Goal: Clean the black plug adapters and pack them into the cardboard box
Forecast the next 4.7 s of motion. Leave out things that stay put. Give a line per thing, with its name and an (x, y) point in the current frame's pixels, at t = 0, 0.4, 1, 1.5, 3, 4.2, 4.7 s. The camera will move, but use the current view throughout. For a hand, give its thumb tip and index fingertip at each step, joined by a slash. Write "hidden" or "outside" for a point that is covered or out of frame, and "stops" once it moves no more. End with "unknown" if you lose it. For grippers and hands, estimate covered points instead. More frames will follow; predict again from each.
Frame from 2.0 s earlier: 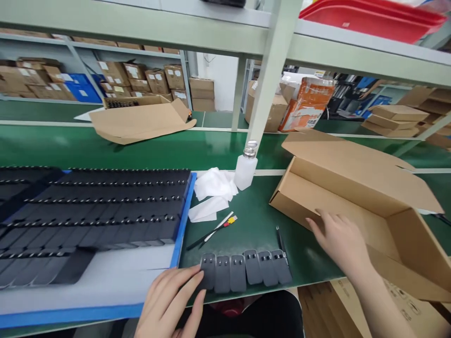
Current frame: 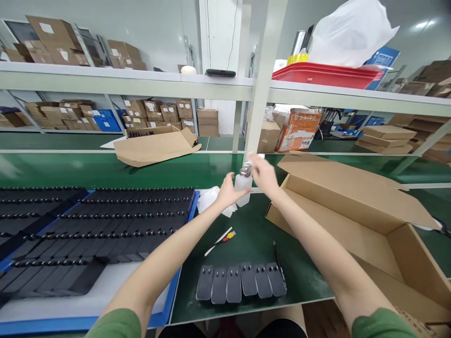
white cleaning cloth: (256, 160) (246, 172) (262, 177) (262, 170) (263, 173) (267, 171) (265, 176)
translucent plastic bottle with metal pump cap: (243, 186) (242, 188) (250, 177) (250, 176) (252, 179) stops
left hand: (249, 189)/(234, 174) (249, 193)/(240, 187) (244, 186)/(244, 176) (250, 188)/(244, 176) (248, 189)/(246, 176) (255, 191)/(248, 178) (249, 189)/(248, 175)
right hand: (253, 168)/(247, 159) (249, 182)/(244, 171) (262, 174)/(258, 177) (261, 168)/(261, 172) (261, 173)/(259, 174) (272, 168)/(266, 168) (270, 173)/(265, 174)

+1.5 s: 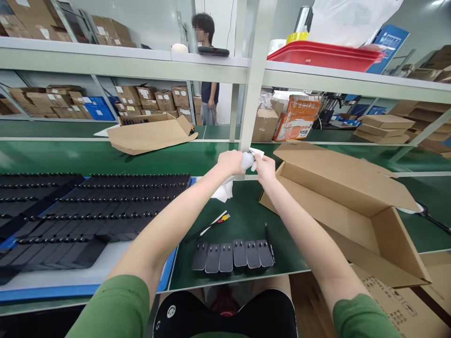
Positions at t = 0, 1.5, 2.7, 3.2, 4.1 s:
left hand: (243, 173)/(238, 162) (241, 174)/(240, 161) (249, 175)/(242, 164) (242, 174)/(242, 160) (248, 178)/(238, 172)
right hand: (255, 153)/(255, 158) (255, 158)/(253, 160) (266, 153)/(260, 154) (264, 159)/(259, 159) (262, 154)/(256, 154)

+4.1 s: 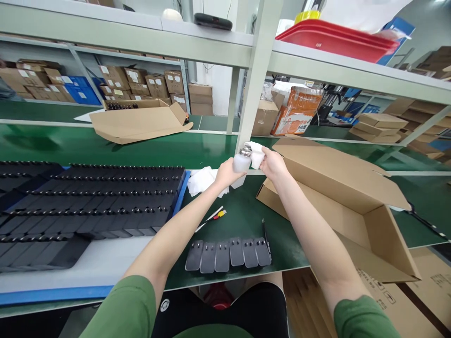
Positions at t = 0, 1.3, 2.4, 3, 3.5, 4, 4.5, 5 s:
white cleaning cloth: (256, 155) (296, 231) (254, 255) (235, 260) (228, 262) (229, 264) (258, 258) (231, 259)
left hand: (246, 173)/(236, 166) (203, 285)/(204, 236) (219, 262)/(217, 234) (227, 252)/(231, 237) (222, 248)/(230, 237) (218, 248)/(230, 236) (225, 256)/(231, 238) (217, 247)/(230, 238)
right hand: (262, 148)/(256, 148) (289, 249)/(285, 230) (249, 279)/(239, 254) (250, 277)/(234, 256) (237, 275)/(221, 259) (241, 279)/(223, 268) (273, 280)/(257, 257) (233, 280)/(221, 258)

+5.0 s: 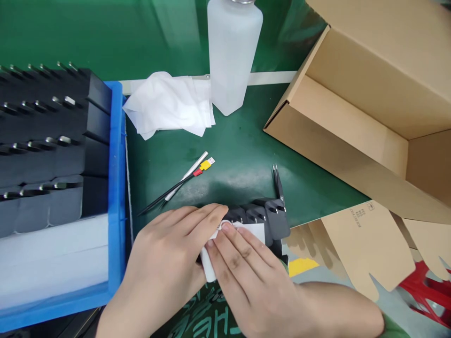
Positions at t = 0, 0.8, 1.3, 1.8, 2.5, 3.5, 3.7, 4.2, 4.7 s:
black tweezers: (278, 186) (278, 186) (278, 186) (278, 186) (278, 186) (278, 186) (278, 186) (286, 196) hidden
white cleaning cloth: (229, 242) (224, 254) (233, 256) (232, 253) (230, 259) (276, 182) (282, 171) stops
left hand: (204, 232)/(224, 214) (209, 232)/(224, 214) (208, 233)/(224, 213) (209, 233)/(224, 212) (211, 232)/(224, 212) (220, 239)/(225, 213) (226, 241)/(224, 206) stops
right hand: (237, 287)/(212, 248) (230, 275)/(209, 246) (241, 273)/(214, 250) stops

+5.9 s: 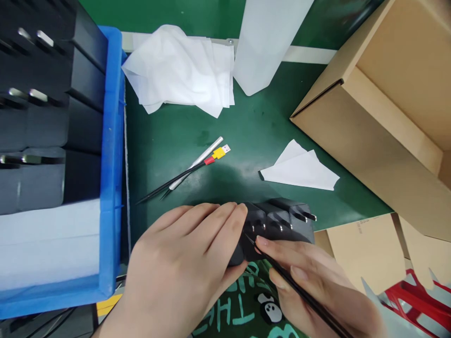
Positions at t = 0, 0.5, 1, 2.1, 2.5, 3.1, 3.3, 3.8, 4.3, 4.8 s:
black tweezers: (300, 291) (298, 286) hidden (311, 292) (316, 298) (318, 299) (316, 298) (364, 303) (374, 289) (374, 287)
left hand: (237, 240)/(242, 212) (240, 240)/(242, 211) (240, 242)/(242, 212) (239, 242)/(244, 213) (242, 243)/(244, 213) (241, 243)/(243, 214) (240, 243)/(243, 214) (246, 245)/(244, 213) (245, 241)/(243, 213) (244, 241)/(244, 213)
right hand: (278, 265)/(265, 247) (278, 275)/(269, 253) unknown

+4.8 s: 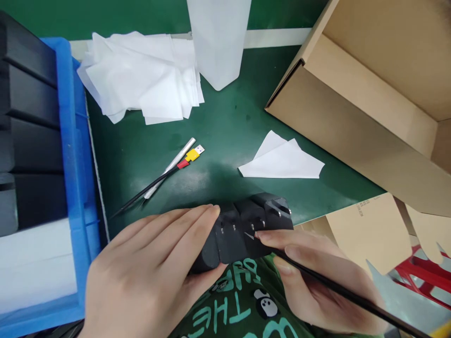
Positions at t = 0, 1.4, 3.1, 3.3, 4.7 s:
black tweezers: (331, 284) (334, 281) (364, 269) (362, 272) (340, 281)
left hand: (217, 243)/(215, 215) (217, 245)/(214, 217) (248, 281)/(252, 252) (234, 280)/(237, 269) (217, 257)/(215, 250)
right hand: (280, 253)/(269, 245) (280, 254)/(288, 248) (304, 262)/(332, 252) (309, 264)/(336, 254) (298, 272)/(313, 266)

